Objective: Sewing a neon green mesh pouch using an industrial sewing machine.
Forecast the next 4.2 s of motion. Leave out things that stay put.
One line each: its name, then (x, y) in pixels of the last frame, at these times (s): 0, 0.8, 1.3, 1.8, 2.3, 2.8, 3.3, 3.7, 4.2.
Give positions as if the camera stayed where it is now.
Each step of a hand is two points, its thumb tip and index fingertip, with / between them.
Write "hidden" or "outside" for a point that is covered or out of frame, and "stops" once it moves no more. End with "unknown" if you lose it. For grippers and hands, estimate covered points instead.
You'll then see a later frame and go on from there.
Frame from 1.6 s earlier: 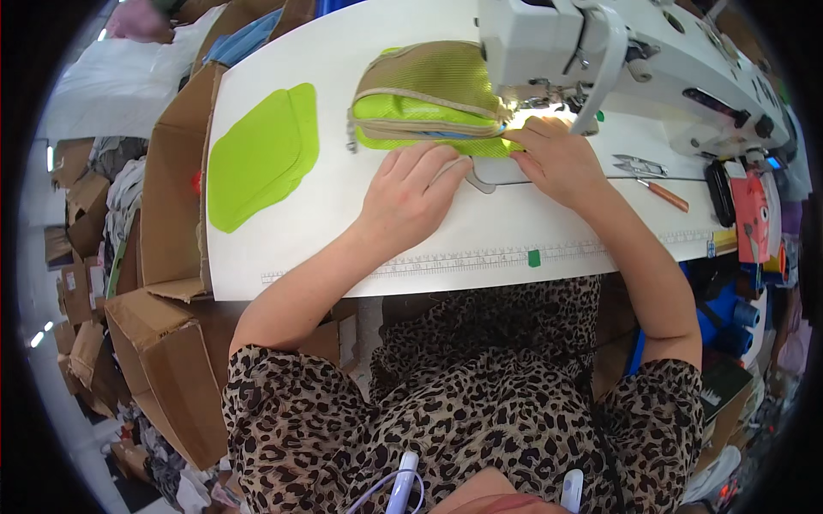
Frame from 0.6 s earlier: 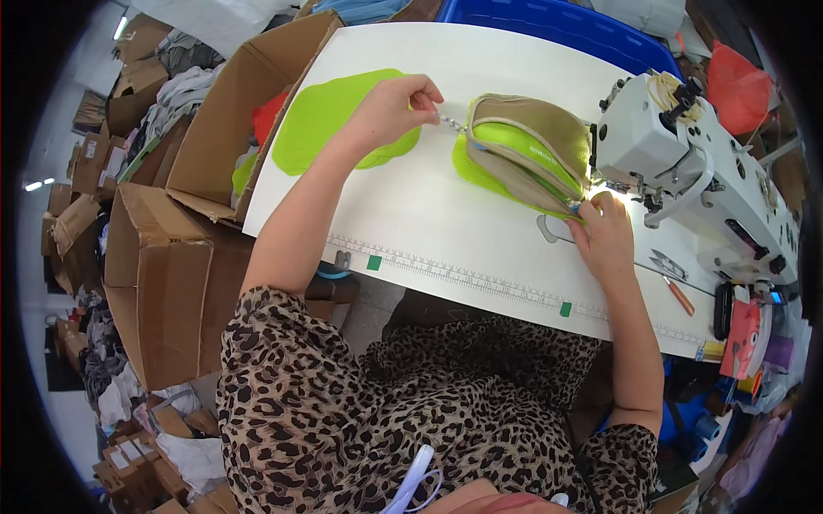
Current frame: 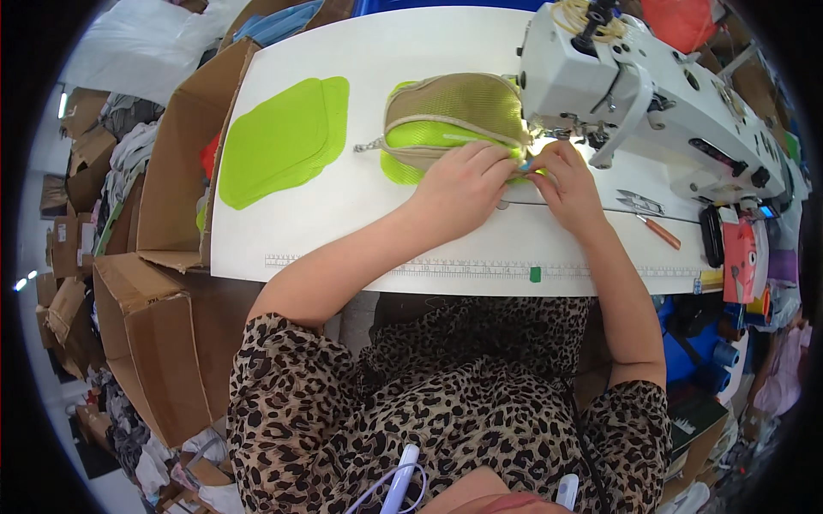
neon green and khaki mesh zipper pouch: (455, 126) (449, 126) (448, 123) (458, 135) (452, 121) (446, 144) (445, 136) (443, 141) (425, 145)
left hand: (503, 194)/(515, 180) (510, 167)/(510, 133) (513, 166)/(505, 129) (481, 206)/(503, 175) (490, 165)/(487, 151) (499, 198)/(500, 173) (506, 184)/(497, 165) (517, 186)/(506, 169) (491, 195)/(486, 195)
right hand: (531, 176)/(534, 167) (518, 169)/(517, 150) (510, 170)/(520, 160) (539, 166)/(540, 153) (546, 174)/(548, 159) (532, 229)/(529, 215) (532, 235)/(531, 224) (528, 242)/(523, 219) (515, 241)/(509, 217)

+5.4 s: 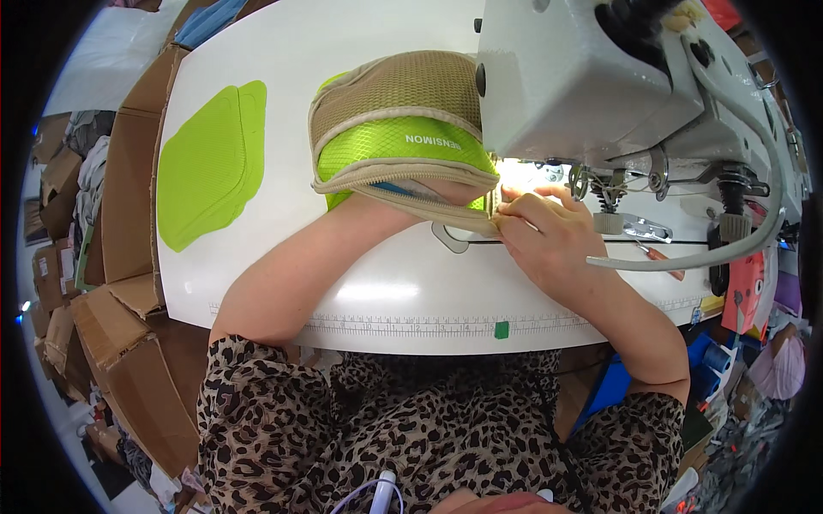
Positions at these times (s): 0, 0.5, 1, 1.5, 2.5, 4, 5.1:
neon green and khaki mesh zipper pouch: (401, 131) (417, 131) (416, 122) (407, 128) (410, 130) (404, 128) (393, 145)
left hand: (479, 185)/(475, 165) (498, 180)/(495, 172) (497, 169)/(487, 148) unknown
right hand: (510, 234)/(507, 228) (521, 233)/(523, 224) (518, 225)/(515, 213) (519, 233)/(514, 223) (517, 229)/(513, 217) (501, 203)/(499, 179) (506, 225)/(496, 203)

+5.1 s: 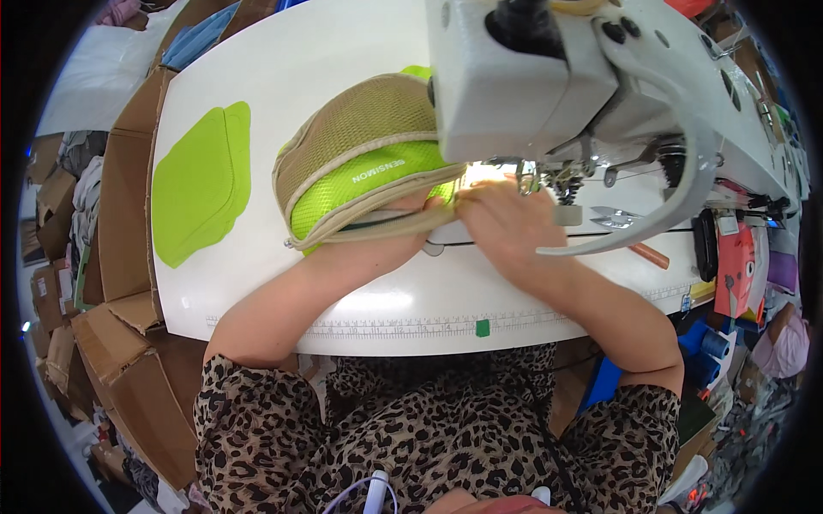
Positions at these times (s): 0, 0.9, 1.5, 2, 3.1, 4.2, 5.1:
neon green and khaki mesh zipper pouch: (368, 157) (382, 141) (382, 153) (386, 156) (382, 198) (388, 195) (404, 211)
left hand: (441, 207)/(442, 188) (459, 194)/(474, 147) (452, 209)/(472, 167) (461, 207)/(476, 169) (466, 243)/(463, 208) (462, 256)/(465, 206) (463, 252)/(462, 231)
right hand: (484, 228)/(473, 208) (510, 195)/(505, 176) (494, 219)/(492, 203) (502, 215)/(498, 199) (478, 228)/(472, 199) (489, 213)/(483, 194) (508, 217)/(501, 200)

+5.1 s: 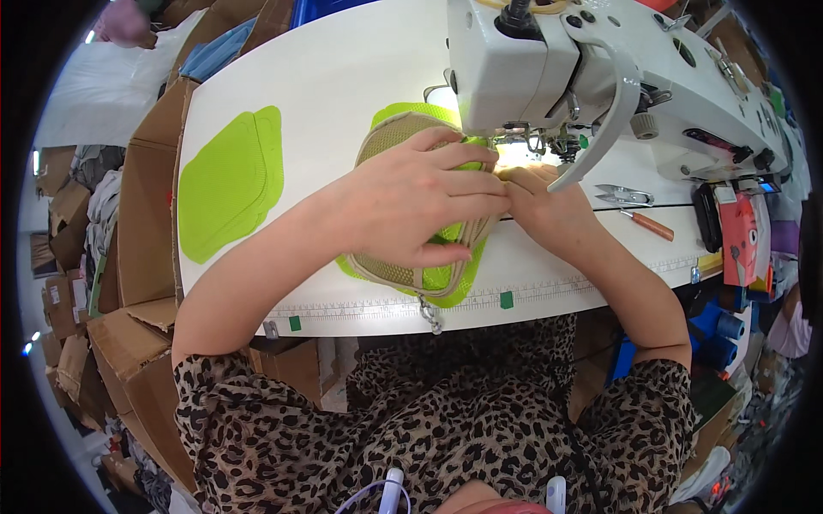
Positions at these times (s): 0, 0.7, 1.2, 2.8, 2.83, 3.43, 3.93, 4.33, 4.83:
neon green and khaki mesh zipper pouch: (418, 203) (435, 221) (409, 199) (422, 215) (422, 214) (420, 212) (423, 217) (419, 215) (432, 222)
left hand: (473, 233)/(471, 213) (453, 216)/(446, 212) (439, 207)/(466, 180) (445, 208)/(458, 181) (446, 209)/(459, 181) (450, 217)/(462, 181) (470, 219)/(469, 188) (462, 219)/(456, 192) (480, 218)/(461, 197)
right hand: (514, 208)/(506, 192) (506, 216)/(493, 191) (505, 219)/(492, 196) (481, 231)/(479, 213) (481, 232)/(479, 214) (489, 239)/(478, 207) (503, 233)/(494, 211) (499, 231)/(487, 216) (508, 223)/(504, 213)

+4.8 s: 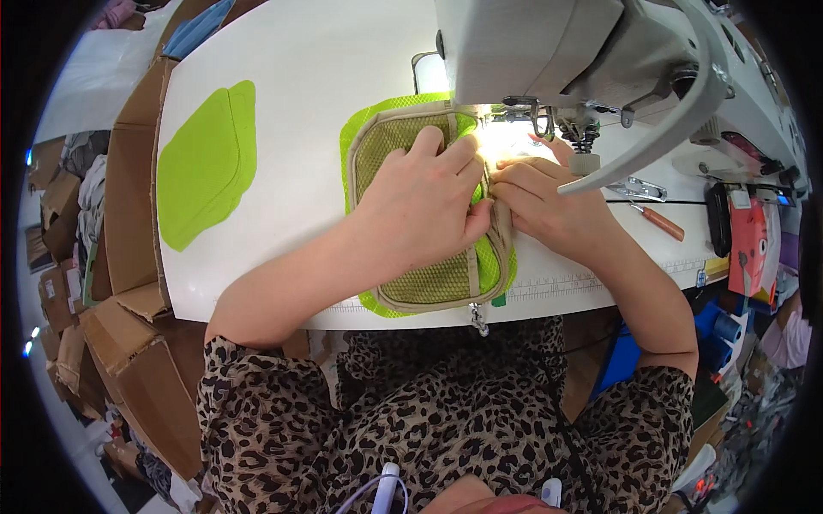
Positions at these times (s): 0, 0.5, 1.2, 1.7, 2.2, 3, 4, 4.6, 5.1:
neon green and khaki mesh zipper pouch: (428, 206) (422, 194) (428, 202) (435, 180) (442, 166) (442, 166) (443, 167) (451, 165) (458, 166)
left hand: (482, 203)/(461, 179) (474, 191)/(461, 166) (470, 184)/(473, 144) (455, 278)/(485, 227) (458, 251)/(484, 211) (480, 212)/(491, 172) (471, 187)/(478, 169) (476, 166)/(476, 163) (492, 230)/(502, 183)
right hand: (513, 209)/(509, 198) (505, 197)/(506, 185) (498, 189)/(507, 185) (496, 221)/(503, 192) (503, 221)/(498, 204) (505, 228)/(518, 223) (513, 230)/(518, 226) (517, 218)/(525, 216) (543, 245)/(523, 231)

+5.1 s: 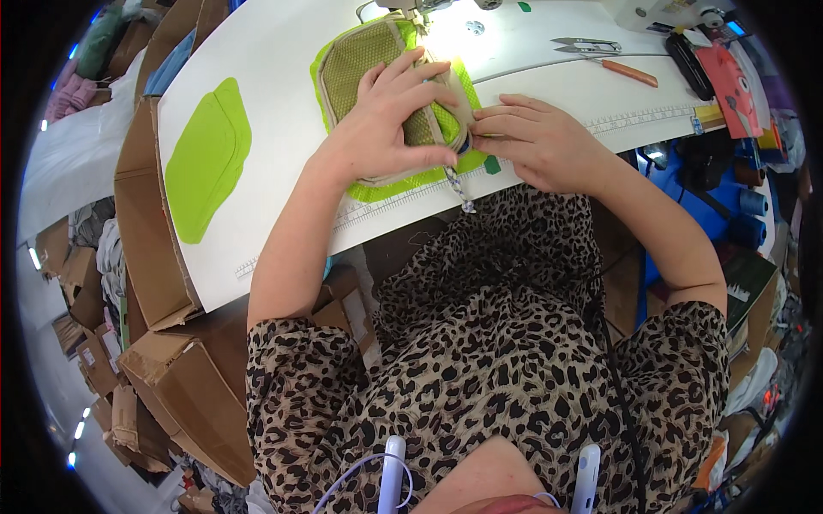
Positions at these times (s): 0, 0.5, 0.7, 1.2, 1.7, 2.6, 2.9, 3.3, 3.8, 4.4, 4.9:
neon green and khaki mesh zipper pouch: (392, 103) (404, 97) (402, 98) (405, 98) (410, 102) (412, 102) (414, 105) (412, 106) (409, 111) (412, 115) (413, 116)
left hand: (447, 154)/(443, 104) (454, 189)/(467, 136) (454, 164)/(465, 136) (465, 154)/(463, 126) (466, 168)/(469, 132) (475, 170)/(468, 100) (477, 137)/(469, 89) (472, 122)/(468, 83) (463, 120)/(467, 89) (468, 130)/(472, 91) (477, 128)/(475, 92)
right hand: (511, 156)/(483, 146) (510, 162)/(487, 148) (491, 170)/(485, 152) (483, 148)/(490, 141) (508, 152)/(499, 146) (526, 155)/(497, 136) (529, 153)/(501, 138) (526, 161)/(502, 144) (512, 154)/(510, 146) (519, 153)/(519, 148) (525, 151)/(525, 146)

